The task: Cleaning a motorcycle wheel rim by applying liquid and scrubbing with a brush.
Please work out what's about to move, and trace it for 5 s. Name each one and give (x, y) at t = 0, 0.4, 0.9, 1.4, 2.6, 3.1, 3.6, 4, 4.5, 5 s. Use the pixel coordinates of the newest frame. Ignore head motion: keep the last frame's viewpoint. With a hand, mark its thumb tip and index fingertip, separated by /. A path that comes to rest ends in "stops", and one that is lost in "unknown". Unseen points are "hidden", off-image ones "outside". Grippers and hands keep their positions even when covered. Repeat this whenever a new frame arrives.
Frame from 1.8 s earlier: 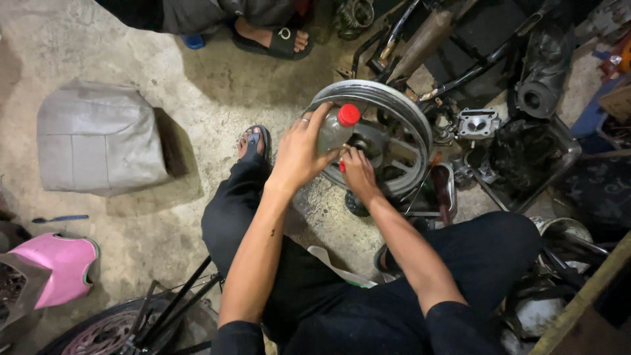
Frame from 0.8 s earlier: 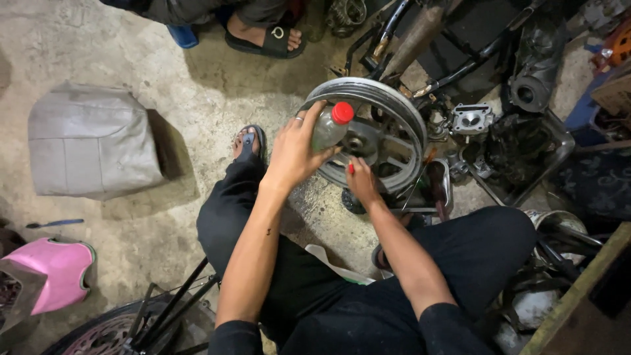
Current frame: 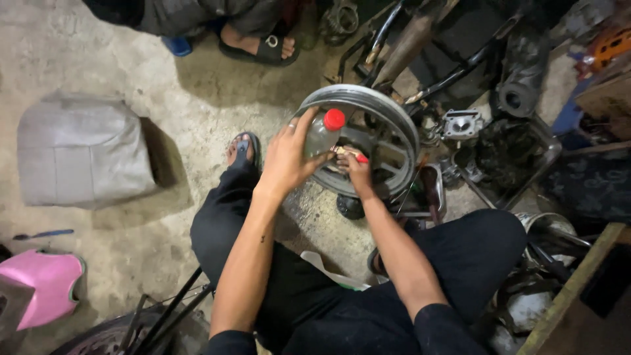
clear plastic bottle with red cap: (320, 136) (320, 135) (319, 136) (318, 133) (313, 129) (312, 129) (314, 131) (312, 132) (315, 130) (290, 139)
paintbrush with red-tipped wooden handle: (347, 153) (349, 166) (353, 171) (346, 132) (381, 156) (348, 146) (352, 153) (353, 152) (379, 142) (389, 148)
left hand: (329, 158)/(316, 106) (328, 158)/(315, 107) (325, 157)/(313, 106) (324, 156)/(310, 106) (325, 149)/(309, 98) (326, 150)/(308, 98) (323, 152)/(307, 102) (323, 152)/(306, 103) (320, 155)/(309, 105) (305, 148)/(323, 122)
right hand: (347, 153)/(345, 147) (343, 166)/(347, 166) (345, 170)/(349, 171) (337, 135)/(337, 131) (377, 156)/(377, 143) (341, 142)/(343, 131) (349, 152)/(349, 140) (348, 149)/(348, 138) (389, 143)/(379, 136) (402, 145)/(389, 140)

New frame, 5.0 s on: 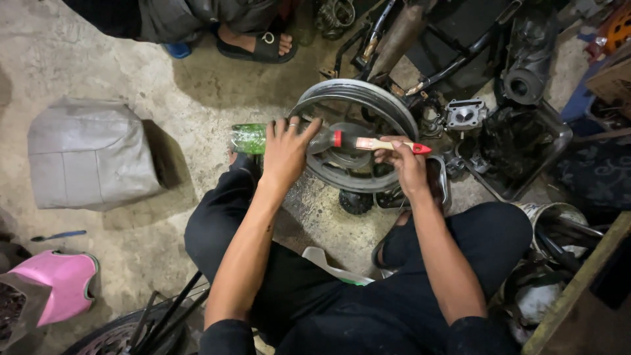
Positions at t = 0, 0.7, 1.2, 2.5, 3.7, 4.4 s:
clear plastic bottle with red cap: (284, 139) (283, 134) (294, 138) (299, 130) stops
paintbrush with red-tipped wooden handle: (385, 145) (382, 149) (385, 142) (352, 145) stops
left hand: (299, 148)/(316, 121) (303, 141)/(321, 124) (308, 154)/(304, 108) (309, 148)/(290, 104) stops
right hand: (397, 142)/(384, 137) (389, 145)/(378, 141) (390, 142)/(384, 134) (348, 148)/(349, 133) stops

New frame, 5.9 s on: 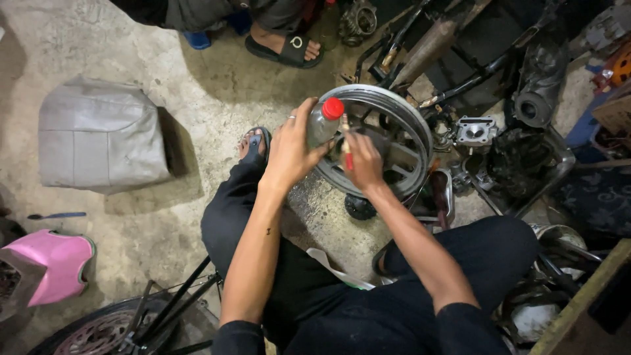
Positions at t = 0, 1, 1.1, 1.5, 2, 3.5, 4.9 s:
clear plastic bottle with red cap: (321, 125) (318, 122) (319, 123) (319, 121) (319, 123) (314, 122) (286, 117)
paintbrush with red-tipped wooden handle: (347, 142) (346, 137) (365, 135) (340, 140) (360, 133) (330, 142) (328, 149)
left hand: (330, 146)/(315, 98) (328, 144)/(313, 94) (330, 144)/(314, 94) (329, 143)/(314, 94) (328, 144)/(314, 95) (324, 144)/(306, 93) (302, 136)/(272, 92)
right hand: (342, 149)/(343, 131) (337, 139)/(341, 124) (358, 139)/(362, 126) (332, 147)/(335, 130) (353, 135)/(355, 120) (321, 144)/(323, 139) (325, 153)/(322, 141)

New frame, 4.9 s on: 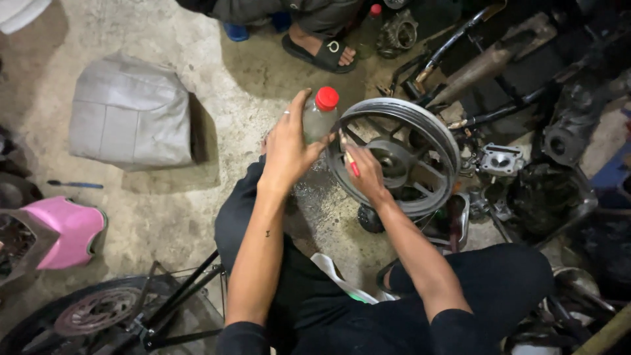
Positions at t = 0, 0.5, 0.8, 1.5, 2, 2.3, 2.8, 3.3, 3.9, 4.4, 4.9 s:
clear plastic bottle with red cap: (317, 118) (311, 114) (313, 115) (314, 114) (315, 114) (314, 114) (315, 118) (312, 135) (302, 135) (303, 140) (303, 140)
paintbrush with red-tipped wooden handle: (348, 155) (351, 157) (345, 156) (346, 158) (345, 160) (343, 156) (339, 163) (368, 176) (377, 189) (379, 188) (427, 177)
left hand: (330, 139)/(309, 91) (327, 133)/(301, 82) (326, 135)/(303, 85) (327, 134)/(305, 83) (328, 136)/(306, 85) (326, 136)/(305, 85) (327, 139)/(305, 93) (322, 147)/(301, 114) (311, 144)/(294, 122) (311, 150)/(290, 126) (357, 124)/(357, 88)
right hand: (345, 159)/(343, 146) (346, 160)/(346, 148) (337, 160)/(338, 149) (341, 161)/(340, 150) (341, 164)/(340, 153) (338, 159)/(336, 148) (333, 165)/(331, 153) (369, 179)/(366, 170) (380, 191)/(377, 184) (377, 191)/(375, 182) (425, 178)/(422, 172)

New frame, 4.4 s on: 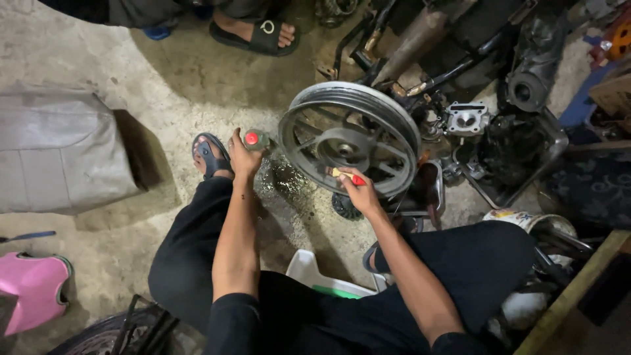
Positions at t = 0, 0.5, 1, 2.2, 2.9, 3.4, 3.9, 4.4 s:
paintbrush with red-tipped wooden handle: (343, 175) (386, 155) (386, 162) (336, 143) (342, 148) (339, 146) (330, 139) (324, 139)
left hand: (267, 149)/(239, 128) (301, 116)/(292, 77) (315, 135)/(321, 90) (292, 137)/(299, 107) (295, 135)/(298, 106) (295, 135)/(301, 104) (296, 138)/(297, 102) (300, 140)/(295, 103)
right hand: (341, 178)/(337, 170) (385, 157)/(381, 151) (382, 161)/(379, 153) (332, 146)/(330, 134) (338, 152)/(338, 142) (334, 149)/(334, 137) (325, 143)/(325, 131) (320, 143)/(320, 131)

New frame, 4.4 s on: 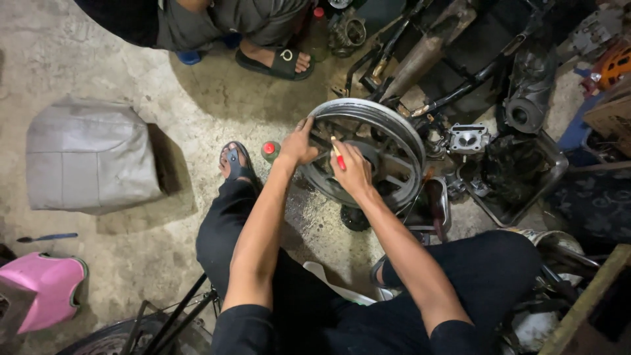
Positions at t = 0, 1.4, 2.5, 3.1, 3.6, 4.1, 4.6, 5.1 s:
paintbrush with red-tipped wooden handle: (336, 151) (337, 148) (332, 150) (327, 155) (361, 166) (350, 158) (354, 141) (357, 149)
right hand: (333, 155)/(333, 143) (332, 150)/(333, 138) (327, 153)/(326, 141) (323, 157)/(323, 146) (358, 166)/(359, 156) (349, 163)/(347, 151) (355, 148)/(353, 142) (349, 154)/(349, 146)

